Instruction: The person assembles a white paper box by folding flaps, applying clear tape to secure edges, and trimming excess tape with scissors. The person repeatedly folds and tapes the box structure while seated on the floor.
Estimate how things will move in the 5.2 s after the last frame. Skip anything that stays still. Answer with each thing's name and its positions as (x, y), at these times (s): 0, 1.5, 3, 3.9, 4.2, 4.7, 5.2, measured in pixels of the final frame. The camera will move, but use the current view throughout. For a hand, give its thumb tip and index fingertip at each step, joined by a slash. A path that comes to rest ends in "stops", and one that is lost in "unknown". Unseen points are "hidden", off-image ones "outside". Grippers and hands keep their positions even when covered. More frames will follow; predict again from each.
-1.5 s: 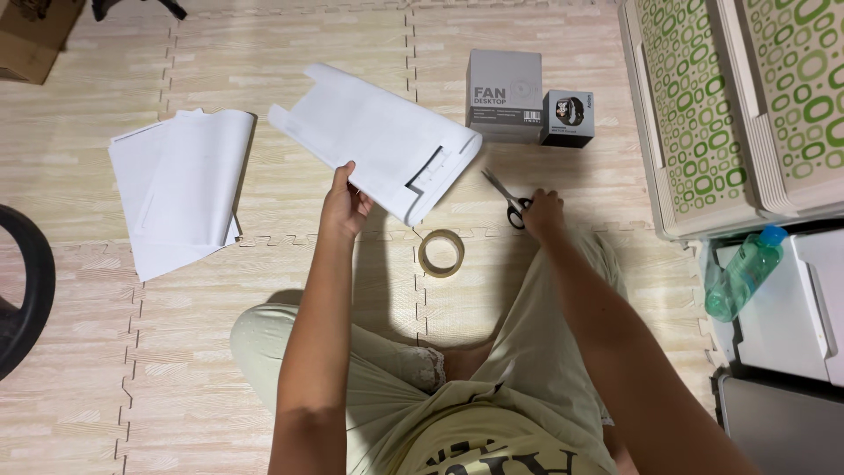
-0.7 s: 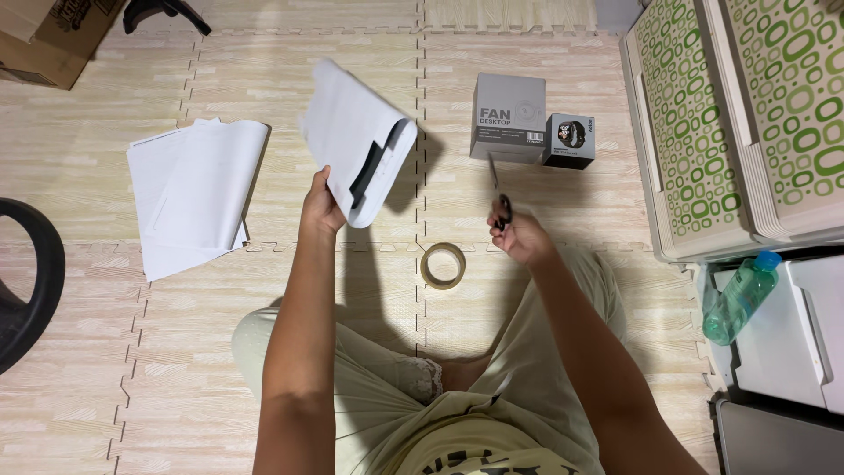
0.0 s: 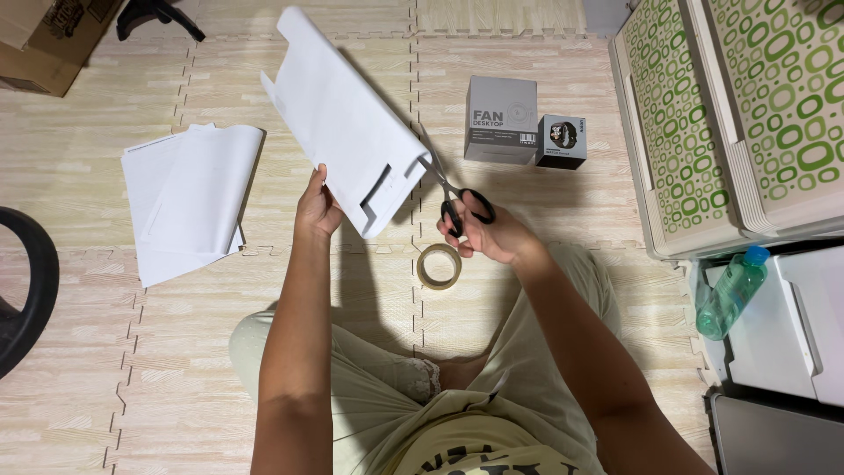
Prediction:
long flat item wrapped in white paper: (343, 128) (362, 132) (339, 128) (358, 132) (346, 124) (326, 107) (329, 108)
black-handled scissors: (447, 189) (439, 186) (496, 243) stops
left hand: (322, 163)/(335, 159) (338, 162)/(356, 158) (323, 177)/(313, 162) (339, 177)/(330, 162) (341, 174)/(323, 157) (345, 174)/(316, 158) (349, 178)/(318, 162)
right hand: (472, 191)/(454, 227) (461, 186)/(436, 223) (466, 183)/(466, 186) (442, 177)/(440, 164) (442, 175)/(448, 171) (448, 163)/(452, 159) (441, 161)/(450, 157)

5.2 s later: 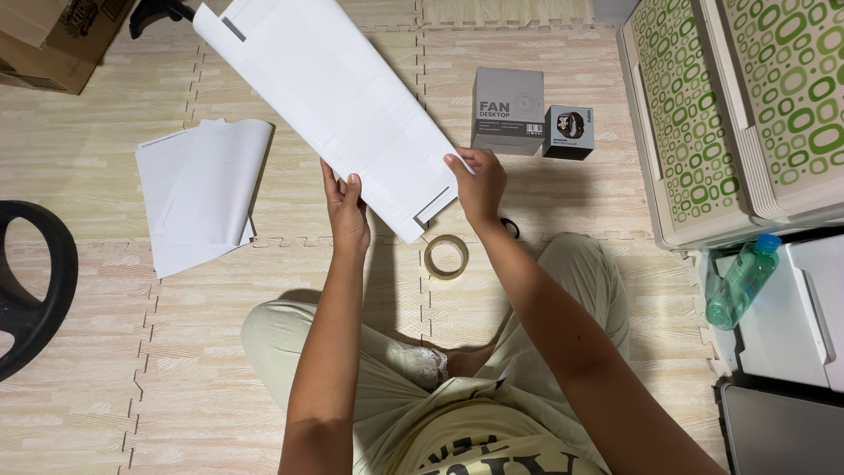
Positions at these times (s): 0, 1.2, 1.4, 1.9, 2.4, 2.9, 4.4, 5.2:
long flat item wrapped in white paper: (336, 106) (348, 117) (343, 116) (369, 144) (367, 133) (349, 124) stops
black-handled scissors: (509, 227) (509, 227) (509, 227) (492, 213) (479, 203) (445, 203) (433, 188) (433, 198)
left hand: (356, 175)/(326, 160) (358, 179)/(331, 167) (353, 175)/(330, 162) (349, 182)/(359, 172) (348, 171)/(365, 166) (334, 166)/(342, 158) (340, 169)/(343, 158) (342, 171)/(354, 163)
right hand: (447, 157)/(456, 153) (448, 167)/(464, 153) (460, 165)/(467, 156) (488, 236)/(509, 227) (485, 220)/(485, 223) (480, 217)/(468, 251) (456, 205)/(463, 231) (466, 210)/(447, 263)

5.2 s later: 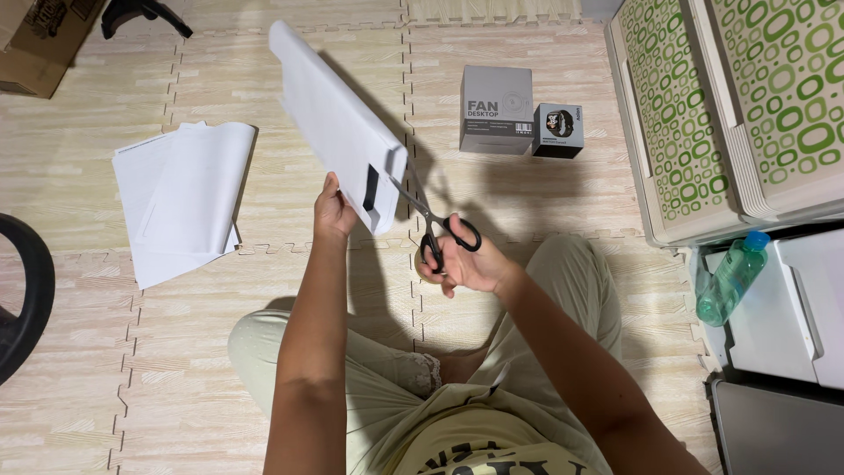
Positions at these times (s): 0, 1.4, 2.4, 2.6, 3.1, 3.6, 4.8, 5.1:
black-handled scissors: (430, 218) (408, 207) (408, 205) (402, 190) (391, 146) (397, 139) (399, 189) (400, 188)
left hand: (330, 173)/(341, 163) (348, 182)/(354, 168) (349, 180)/(358, 174) (347, 178)/(361, 175) (347, 173)/(371, 176) (344, 170)/(367, 166) (337, 173)/(347, 165) (339, 175)/(347, 166)
right hand: (458, 213)/(440, 267) (423, 207)/(410, 254) (430, 196)/(410, 253) (423, 180)/(401, 238) (418, 125)/(381, 192) (424, 111)/(388, 177) (421, 172)/(416, 228) (425, 173)/(420, 229)

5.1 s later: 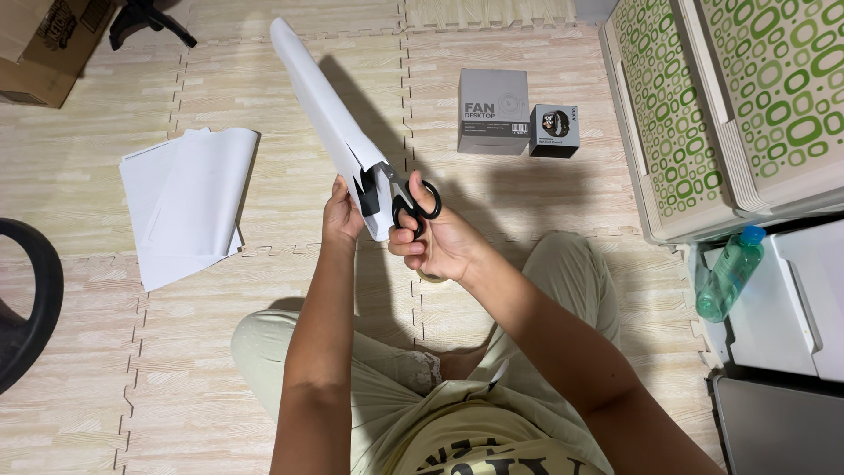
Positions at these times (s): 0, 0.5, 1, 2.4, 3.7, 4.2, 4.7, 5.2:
long flat item wrapped in white paper: (330, 119) (346, 125) (351, 126) (353, 134) (354, 135) (346, 135) stops
black-handled scissors: (400, 186) (439, 201) (432, 239) (428, 244) (434, 238) (430, 249) stops
left hand: (341, 178)/(349, 169) (328, 163)/(336, 157) (332, 149)/(333, 153) (366, 152)/(340, 154) (368, 158)/(342, 158) stops
right hand: (425, 172)/(421, 228) (456, 200)/(451, 246) (432, 277)/(466, 260) (431, 259)/(436, 267) (442, 249)/(449, 264) (441, 259)/(451, 275) (434, 257)/(445, 273) (429, 259)/(446, 274)

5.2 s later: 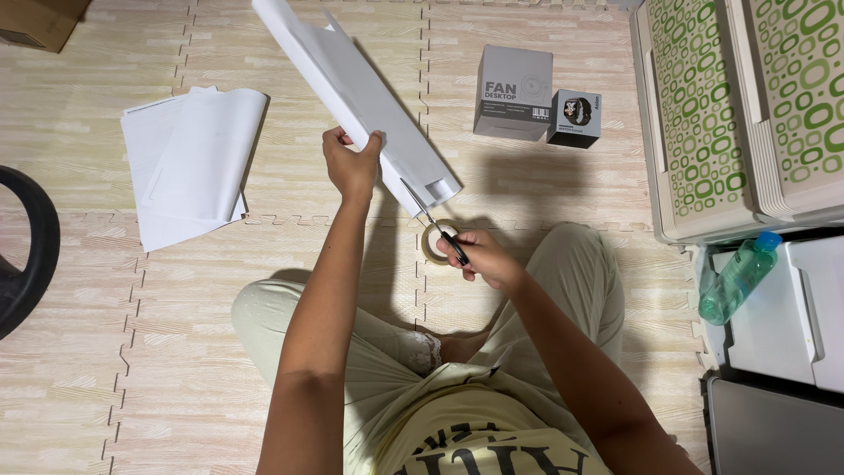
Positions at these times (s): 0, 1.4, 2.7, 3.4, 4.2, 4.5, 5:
long flat item wrapped in white paper: (357, 106) (368, 102) (365, 113) (363, 114) (363, 117) (384, 121) (394, 130)
black-handled scissors: (437, 227) (456, 229) (430, 221) (440, 221) (473, 224) (502, 196) (485, 206)
left hand: (380, 135)/(350, 134) (351, 125)/(346, 131) (382, 128)/(347, 128) (382, 129)/(345, 129) (358, 126)/(334, 134) (347, 131)/(349, 139) (350, 140)/(359, 149)
right hand: (439, 242)/(454, 258) (461, 245)/(471, 269) (432, 260)/(463, 240) (445, 254)/(482, 245) (475, 248)/(501, 251) (497, 216)/(520, 230) (483, 224)/(496, 221)

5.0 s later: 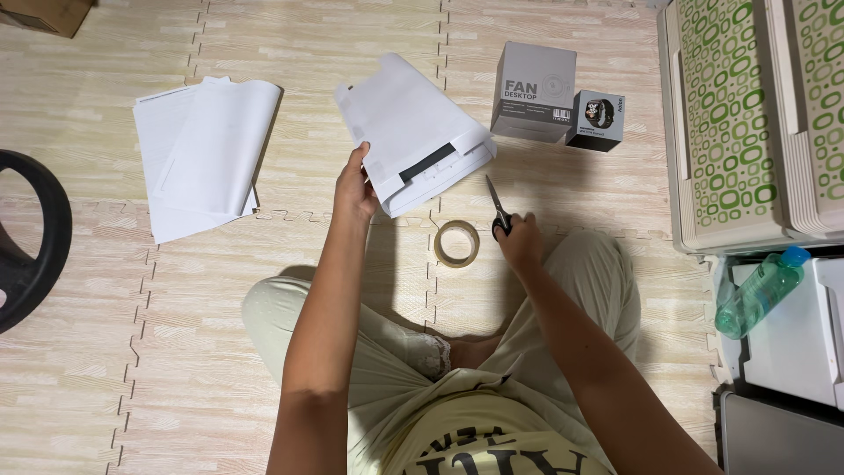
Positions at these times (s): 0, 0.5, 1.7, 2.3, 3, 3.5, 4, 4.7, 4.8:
long flat item wrapped in white paper: (410, 132) (410, 142) (427, 150) (430, 152) (431, 159) (438, 149) (439, 152) stops
left hand: (364, 142)/(373, 150) (365, 151)/(372, 157) (372, 140)/(366, 141) (372, 130)/(376, 137) (375, 132)/(385, 141) (375, 144)/(390, 120) (392, 159)/(395, 138) (392, 171)/(394, 148) (390, 172)/(392, 150)
right hand: (497, 229)/(510, 226) (517, 165)/(513, 171) (487, 156)/(477, 138) (488, 154)/(484, 142) (468, 175)/(480, 160) (479, 158)/(492, 147) (474, 161)/(487, 150) (468, 168)/(476, 148) (467, 169)/(478, 154)

